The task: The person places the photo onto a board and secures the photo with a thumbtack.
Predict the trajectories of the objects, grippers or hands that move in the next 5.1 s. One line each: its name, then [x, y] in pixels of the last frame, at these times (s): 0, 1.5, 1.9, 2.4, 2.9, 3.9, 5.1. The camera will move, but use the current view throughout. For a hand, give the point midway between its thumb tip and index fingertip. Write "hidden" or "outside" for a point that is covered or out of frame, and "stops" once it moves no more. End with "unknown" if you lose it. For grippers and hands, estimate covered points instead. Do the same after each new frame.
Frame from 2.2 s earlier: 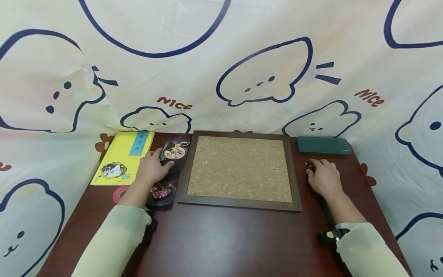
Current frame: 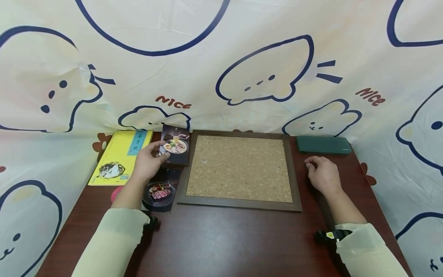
ramen bowl photo: [174, 145] [207, 155] [212, 158] [215, 162] stops
small metal thumbtack: [306, 162] [283, 161] [277, 160] [268, 160] [258, 160] [240, 154] [219, 149]
left hand: [162, 147] [195, 158] [200, 161] [204, 167] [205, 171] stops
right hand: [304, 163] [281, 160] [273, 159] [264, 158] [254, 160] [235, 153] [217, 149]

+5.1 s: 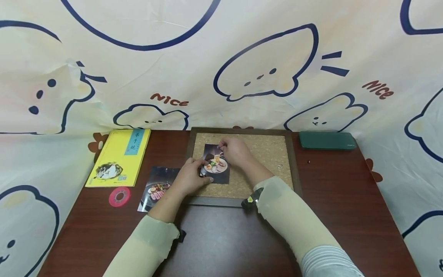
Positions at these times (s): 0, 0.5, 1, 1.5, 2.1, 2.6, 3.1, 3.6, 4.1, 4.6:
right hand: [217, 147] [214, 146] [213, 146] [214, 145] [214, 145] [217, 144] [213, 148] [214, 148] [221, 148] [228, 151]

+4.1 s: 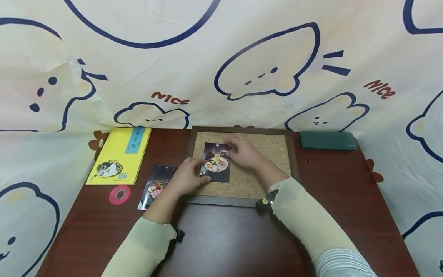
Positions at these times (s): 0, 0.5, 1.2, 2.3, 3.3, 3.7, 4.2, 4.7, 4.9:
left hand: [204, 170] [200, 168] [190, 170] [170, 171] [161, 176] [160, 177] [157, 177] [154, 175] [154, 173]
right hand: [221, 147] [228, 150] [248, 158] [281, 166] [301, 163] [304, 162] stops

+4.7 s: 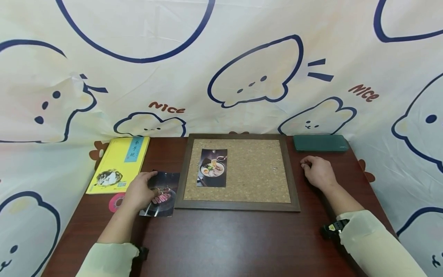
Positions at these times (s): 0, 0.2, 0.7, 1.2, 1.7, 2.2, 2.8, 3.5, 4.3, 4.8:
sliced steak photo: [161, 195] [159, 193] [157, 189] [159, 183] [164, 178] [173, 177] [188, 173] [202, 172] [217, 170] [228, 171]
small metal thumbtack: [302, 164] [302, 164] [305, 163] [305, 162] [303, 162] [301, 161] [296, 159] [283, 156] [271, 157] [264, 157]
left hand: [153, 182] [152, 180] [149, 175] [151, 170] [156, 166] [165, 166] [180, 164] [194, 162] [206, 162] [217, 163]
right hand: [299, 163] [298, 164] [301, 163] [301, 162] [300, 160] [298, 160] [293, 158] [280, 155] [267, 156] [261, 157]

